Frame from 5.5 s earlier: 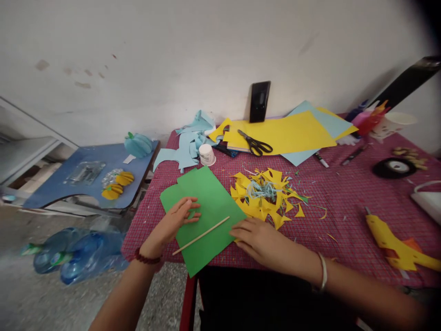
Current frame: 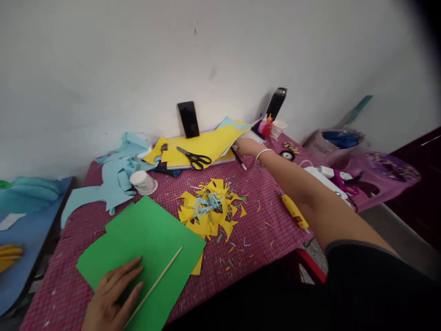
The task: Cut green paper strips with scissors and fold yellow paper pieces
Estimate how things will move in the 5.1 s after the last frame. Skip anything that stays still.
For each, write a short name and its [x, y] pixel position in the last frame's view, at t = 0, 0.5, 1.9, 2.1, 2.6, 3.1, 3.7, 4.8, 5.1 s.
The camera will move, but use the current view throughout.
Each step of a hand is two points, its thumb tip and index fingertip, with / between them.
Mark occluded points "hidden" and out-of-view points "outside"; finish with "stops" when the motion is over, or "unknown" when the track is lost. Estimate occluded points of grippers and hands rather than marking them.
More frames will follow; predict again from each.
red and black pencil: hidden hidden hidden hidden hidden hidden [232, 203] [229, 212] [198, 226]
black marker with white end: [238, 159] [239, 166] [257, 213] [261, 216] [258, 212] [248, 194] [251, 208] stops
pile of yellow and blue paper scraps: [209, 208] [209, 208] [215, 211] [218, 212] [215, 212] [212, 210] stops
left hand: [142, 289]/[143, 271] [141, 284]/[144, 271] [211, 200]/[217, 202] [212, 201]/[214, 205] [211, 201]/[217, 201] [209, 200]/[212, 201] [207, 197]/[210, 195] [208, 229]/[212, 227] [96, 271]/[103, 264]
right hand: [233, 150]/[232, 146] [237, 162]/[236, 158] [256, 224]/[245, 219] [256, 223]/[246, 218] [258, 217]/[249, 213] [238, 208]/[238, 213] [234, 214]/[233, 214] [229, 216]/[221, 213] [190, 222]/[188, 232]

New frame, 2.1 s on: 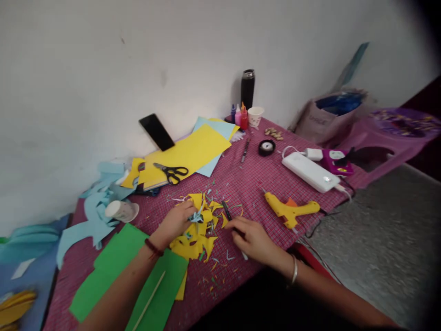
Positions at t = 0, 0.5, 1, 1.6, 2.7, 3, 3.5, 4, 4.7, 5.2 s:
red and black pencil: hidden hidden hidden [208, 216] [175, 247] [153, 263] [129, 277] [135, 274] [135, 277] [137, 278]
black marker with white end: [234, 228] [233, 223] [224, 203] [230, 216] stops
small green paper leaf: hidden hidden hidden hidden hidden [49, 328] [87, 314] [115, 304] stops
left hand: [189, 217]/[192, 221] [188, 217]/[194, 216] [186, 216]/[188, 217] [183, 214]/[186, 211] [156, 269]/[169, 260] outside/[64, 321] [120, 330]/[126, 308] outside/[129, 308] stops
right hand: [233, 234]/[221, 232] [234, 227]/[225, 224] [213, 222]/[215, 225] [211, 228]/[210, 228] [168, 256]/[165, 250] [146, 258]/[144, 270] [119, 280]/[122, 286] [126, 284]/[126, 287] [126, 289]/[125, 293] [129, 288]/[127, 295]

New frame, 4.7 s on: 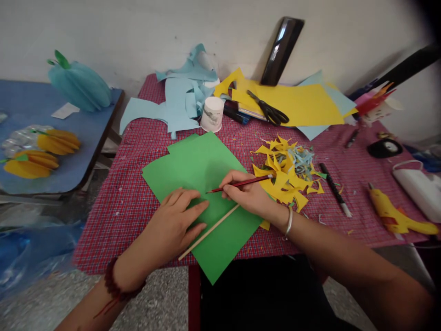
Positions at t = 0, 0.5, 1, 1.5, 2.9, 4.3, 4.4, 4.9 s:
right hand: [224, 188]/[224, 191] [226, 190]/[225, 194] [227, 193]/[226, 197] [228, 190]/[227, 195] [223, 192]/[223, 197] [228, 191]/[228, 194] [227, 192]/[227, 196] [228, 194]/[227, 199]

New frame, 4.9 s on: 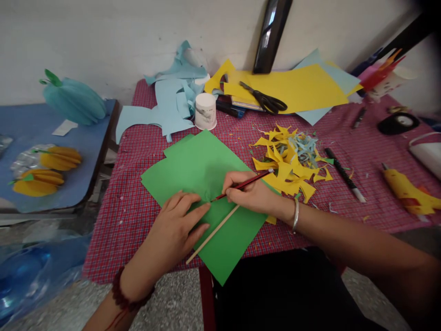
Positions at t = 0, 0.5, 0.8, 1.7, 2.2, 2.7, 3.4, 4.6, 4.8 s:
red and black pencil: [242, 185] [246, 171] [248, 169] [245, 174] [248, 175] [241, 175] [242, 166] [249, 184] [250, 184]
small green paper leaf: [206, 195] [206, 195] [200, 195] [202, 198] [203, 200] [215, 194] hidden [222, 196] [222, 196]
left hand: [205, 223]/[210, 208] [202, 223]/[207, 213] [198, 204]/[200, 201] [198, 216]/[197, 210] [199, 205]/[199, 207] [206, 202]/[208, 193] [223, 207]/[222, 208] [222, 222]/[223, 208] [223, 221]/[223, 208]
right hand: [229, 192]/[228, 197] [232, 170]/[228, 174] [233, 167]/[227, 172] [226, 174]/[222, 180] [229, 181]/[224, 180] [224, 188]/[221, 181] [229, 169]/[221, 171] [235, 189]/[233, 195] [237, 191]/[236, 196]

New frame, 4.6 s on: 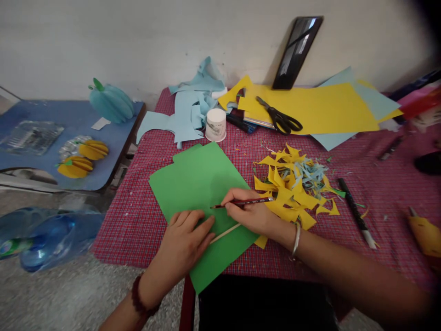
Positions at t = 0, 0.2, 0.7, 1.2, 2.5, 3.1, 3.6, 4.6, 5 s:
red and black pencil: [243, 203] [244, 204] [244, 203] [245, 206] [247, 203] [243, 205] [246, 204] [250, 191] [274, 186]
left hand: [212, 233]/[215, 220] [212, 233]/[215, 220] [209, 232]/[212, 215] [210, 230]/[212, 213] [209, 230]/[213, 219] [210, 231]/[214, 220] [209, 231]/[213, 220] [200, 223]/[201, 223] [206, 215]/[213, 204]
right hand: [228, 205]/[225, 210] [230, 207]/[227, 212] [230, 206]/[228, 211] [230, 210]/[228, 215] [232, 205]/[229, 212] [228, 206]/[224, 211] [231, 207]/[228, 212] [235, 192]/[233, 191] [253, 190]/[250, 185]

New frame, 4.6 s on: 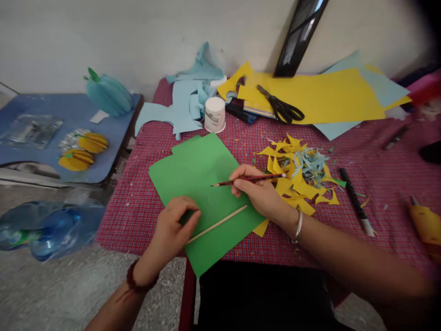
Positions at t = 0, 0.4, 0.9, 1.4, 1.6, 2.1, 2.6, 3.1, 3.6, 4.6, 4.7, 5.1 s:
red and black pencil: [248, 180] [272, 172] [396, 267] outside hidden outside outside outside outside outside outside outside
small green paper leaf: [203, 205] [210, 197] [207, 200] outside hidden outside outside outside outside outside outside outside
left hand: [199, 212]/[200, 213] [205, 205]/[212, 194] [214, 202]/[211, 195] outside/[352, 324] unknown
right hand: [234, 181]/[232, 180] [250, 177]/[248, 172] [374, 268]/[346, 256] unknown

